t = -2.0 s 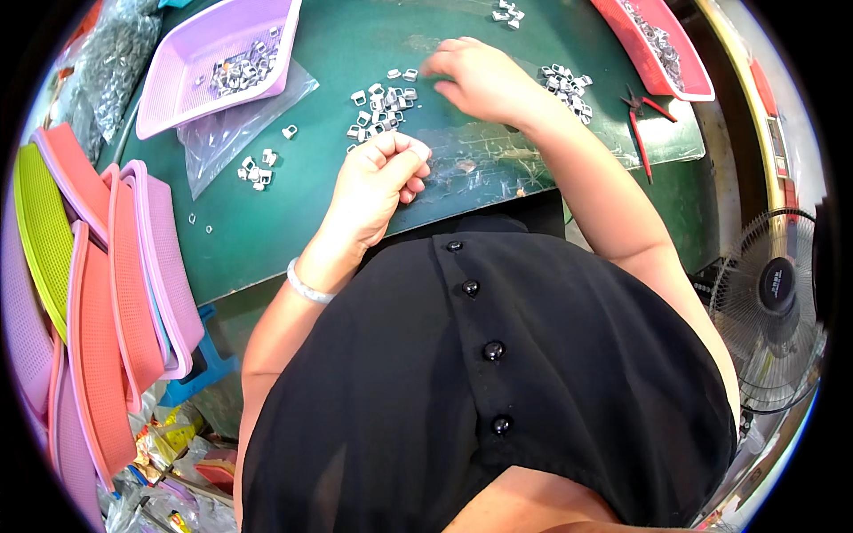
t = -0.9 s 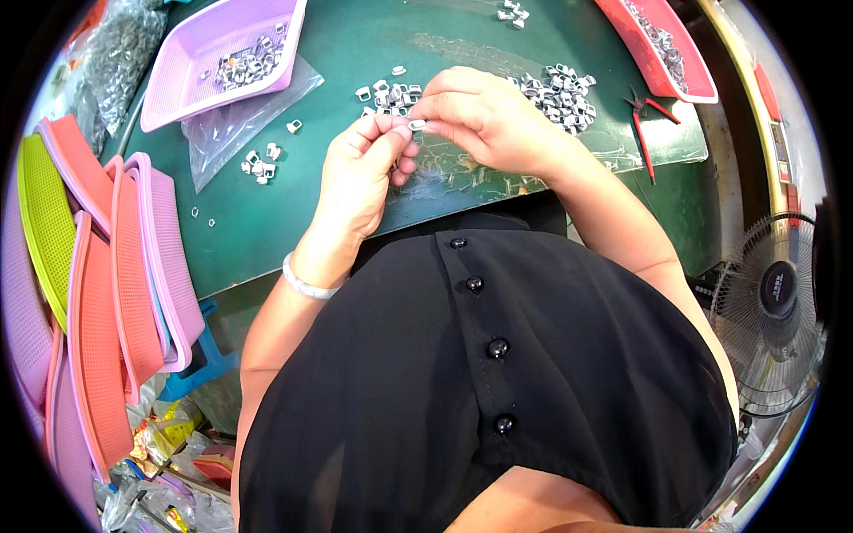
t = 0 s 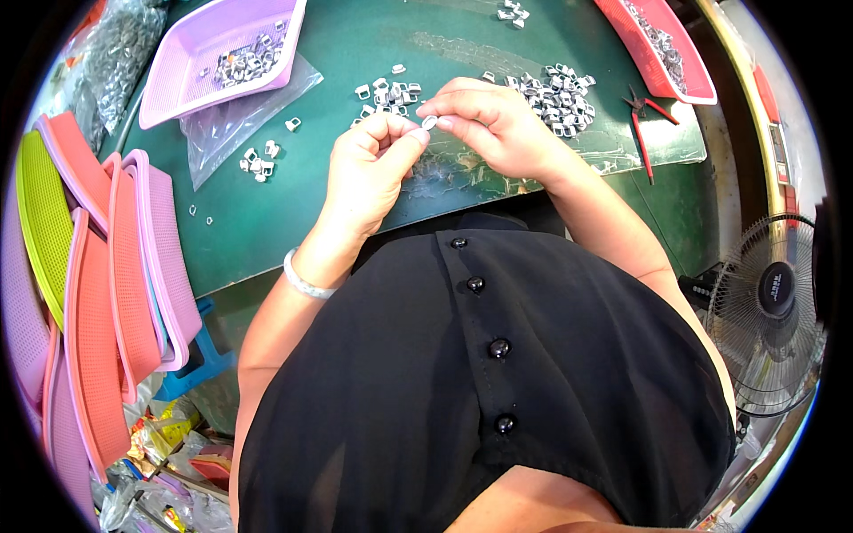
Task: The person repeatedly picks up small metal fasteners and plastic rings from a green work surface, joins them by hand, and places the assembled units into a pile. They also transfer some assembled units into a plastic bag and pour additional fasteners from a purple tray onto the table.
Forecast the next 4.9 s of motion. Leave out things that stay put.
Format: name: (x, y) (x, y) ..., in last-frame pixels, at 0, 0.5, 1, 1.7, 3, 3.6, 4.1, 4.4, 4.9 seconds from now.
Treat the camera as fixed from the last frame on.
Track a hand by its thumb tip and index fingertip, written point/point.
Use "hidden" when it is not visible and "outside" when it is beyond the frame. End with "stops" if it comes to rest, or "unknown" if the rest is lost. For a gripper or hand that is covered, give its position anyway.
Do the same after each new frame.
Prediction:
small silver metal fastener: (429, 123) (437, 130) (432, 133) (399, 137) hidden hidden hidden hidden hidden
small silver metal fastener: (414, 88) (414, 88) (414, 88) (414, 88) (422, 123) (429, 131) stops
left hand: (425, 133)/(423, 140) (436, 146)/(430, 149) (434, 141)/(429, 149) (390, 131)/(417, 127) (409, 128)/(415, 134) (422, 138)/(423, 142) (416, 136)/(419, 137) (414, 136)/(417, 137) (407, 136)/(413, 138)
right hand: (442, 124)/(425, 112) (450, 130)/(425, 118) (446, 133)/(428, 124) (428, 92)/(423, 77) (436, 123)/(431, 117) (442, 132)/(428, 123) stops

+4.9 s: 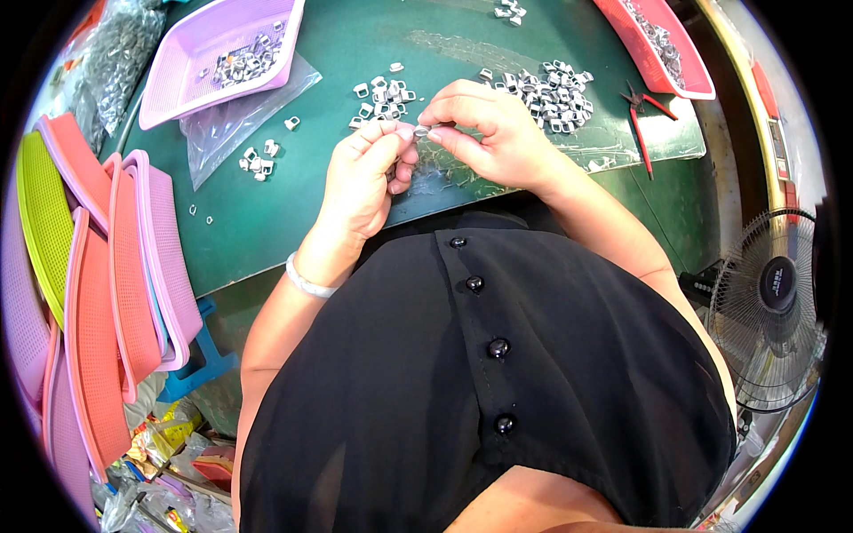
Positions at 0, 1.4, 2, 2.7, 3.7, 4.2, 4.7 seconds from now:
small silver metal fastener: (421, 131) (402, 131) (395, 145) hidden hidden hidden hidden
small silver metal fastener: (396, 67) (396, 67) (394, 67) (413, 100) (425, 111) (428, 113) (428, 126)
handful of silver metal fasteners: hidden hidden (384, 173) (397, 148) (400, 158) (396, 153) (392, 148)
left hand: (405, 132)/(411, 134) (400, 138)/(400, 129) (394, 144)/(400, 132) (403, 116)/(419, 115) (411, 120)/(425, 126) (418, 125)/(418, 116) (435, 140)/(427, 119)
right hand: (438, 134)/(429, 121) (417, 115)/(414, 111) (410, 80)/(405, 71) (419, 88)/(409, 99) (427, 103)/(421, 116) (432, 105)/(428, 118) (432, 114)/(432, 128)

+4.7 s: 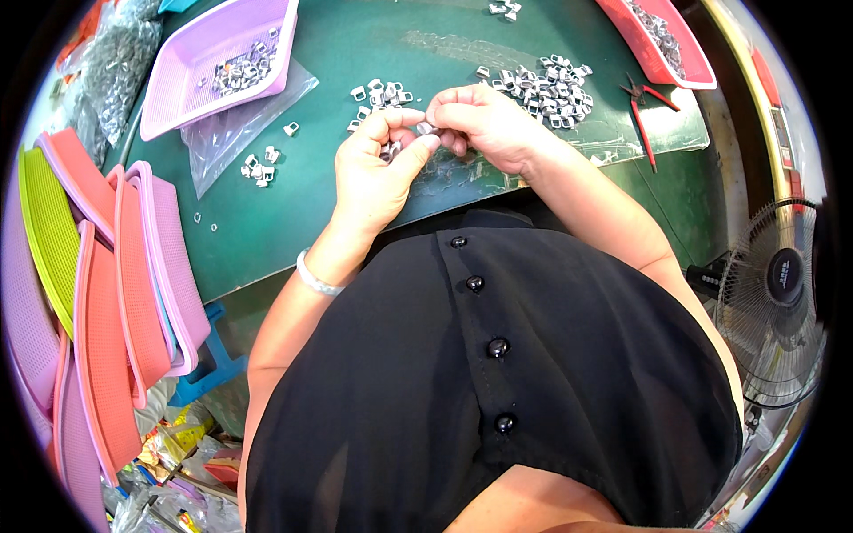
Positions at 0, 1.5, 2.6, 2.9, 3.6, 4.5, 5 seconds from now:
small silver metal fastener: (425, 128) (434, 141) (421, 143) (422, 142) (390, 145) hidden hidden
small silver metal fastener: (405, 96) (405, 96) (405, 96) (405, 96) (405, 96) (420, 122) (427, 123)
handful of silver metal fasteners: (391, 151) (396, 163) (388, 166) (388, 165) (388, 164) (398, 169) (401, 171)
left hand: (433, 141)/(425, 120) (437, 150)/(427, 138) (429, 155)/(419, 146) (428, 149)/(421, 144) (378, 127)/(402, 135) (405, 124)/(415, 131) (413, 126)/(420, 137)
right hand: (429, 115)/(430, 129) (442, 133)/(425, 132) (433, 135)/(419, 136) (433, 133)/(422, 136) (421, 99)/(416, 84) (431, 127)/(419, 118) (438, 126)/(424, 124)

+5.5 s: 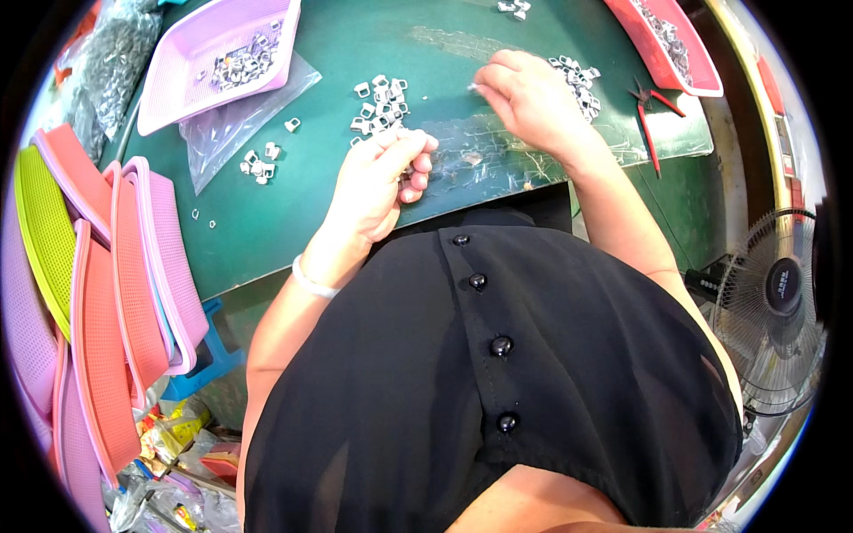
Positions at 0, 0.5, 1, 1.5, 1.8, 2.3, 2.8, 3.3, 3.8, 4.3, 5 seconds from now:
small silver metal fastener: (399, 97) (393, 92) (409, 115) (417, 124) (419, 130) (422, 137) (427, 131) (431, 136) (432, 137) (425, 135) hidden
handful of silver metal fasteners: (404, 175) (393, 178) (390, 163) (395, 167) (396, 167) (401, 170) (403, 174) (406, 177) (405, 174) (402, 177) (396, 176)
left hand: (418, 136)/(430, 147) (405, 141)/(418, 150) (393, 120)/(403, 125) (399, 125)/(409, 133) (396, 125)/(413, 139) (399, 128)/(416, 142) (410, 131)/(427, 142) (419, 133)/(428, 146) (414, 132)/(428, 145) (414, 138)/(423, 135) (395, 145)/(411, 151)
right hand: (484, 91)/(484, 85) (403, 94)/(397, 76) (419, 120)/(393, 99) (428, 130)/(396, 85) (423, 134)/(393, 92) (428, 138)/(395, 96) (440, 130)/(412, 85) (448, 135)/(413, 84) (445, 137)/(414, 91) (453, 126)/(424, 76) (408, 88)/(396, 76)

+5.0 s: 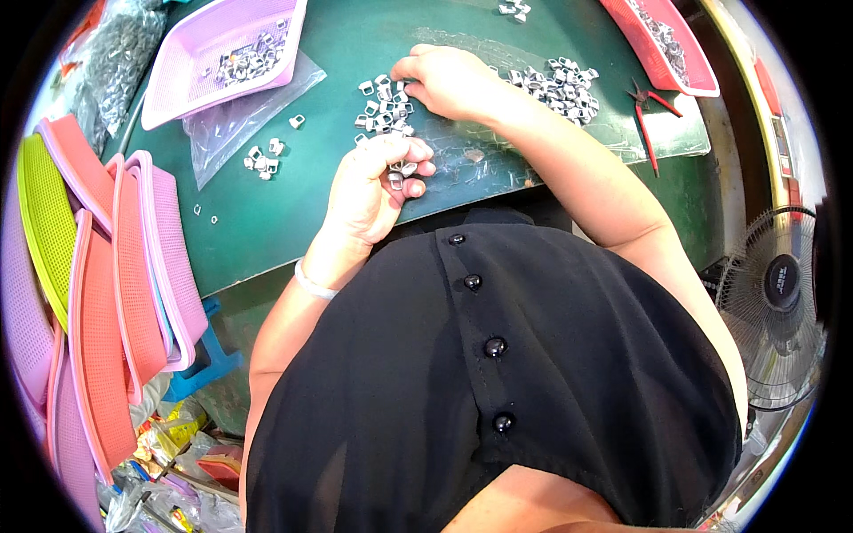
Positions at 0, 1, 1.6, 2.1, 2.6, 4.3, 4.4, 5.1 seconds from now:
small silver metal fastener: (400, 85) (420, 127) (430, 125) (425, 131) (400, 160) hidden hidden hidden
small silver metal fastener: hidden (403, 99) (403, 99) (403, 99) (403, 99) (415, 130) (415, 130) (414, 138)
left hand: (399, 141)/(414, 148) (408, 130)/(413, 134) (417, 128)/(419, 134) (412, 130)/(416, 134) (392, 137)/(404, 131) (396, 129)/(412, 139) stops
right hand: (411, 88)/(399, 76) (431, 128)/(423, 116) (442, 129)/(430, 119) (441, 132)/(431, 117) (424, 101)/(413, 86) (426, 136)/(418, 128) stops

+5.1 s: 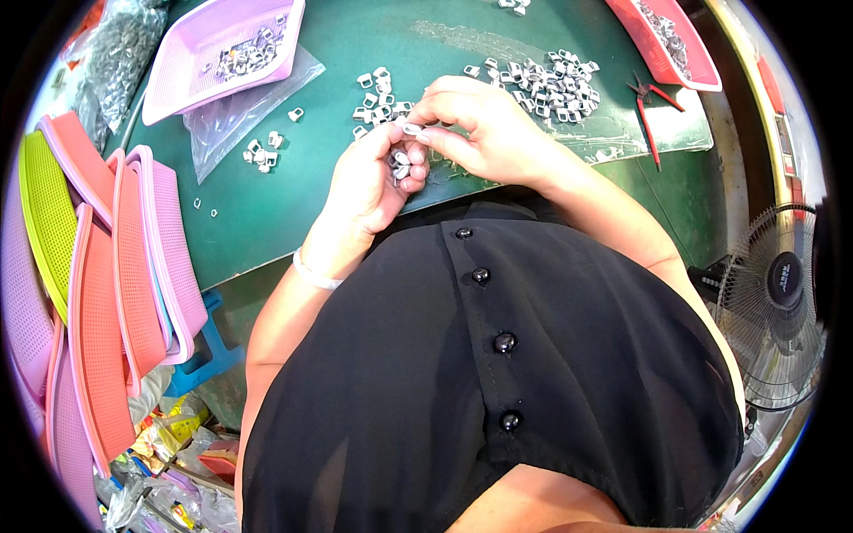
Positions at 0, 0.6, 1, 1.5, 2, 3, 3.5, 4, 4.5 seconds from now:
small silver metal fastener: (412, 129) (425, 121) (427, 126) (431, 129) hidden hidden hidden hidden hidden
small silver metal fastener: (404, 107) (404, 107) (404, 107) (404, 107) (404, 107) (421, 117) (432, 120) (432, 122) (435, 128)
left hand: (397, 126)/(412, 136) (402, 121)/(423, 138) (401, 120)/(421, 135) (427, 133)/(427, 129) (390, 139)/(393, 131) (411, 127)/(413, 125) (420, 129)/(420, 122) (422, 130)/(425, 120) (429, 137)/(432, 131)
right hand: (426, 131)/(417, 119) (437, 124)/(424, 121) (439, 129)/(426, 122) (442, 133)/(431, 115) (433, 113)/(428, 101) (435, 120)/(437, 114) (445, 122)/(436, 101) stops

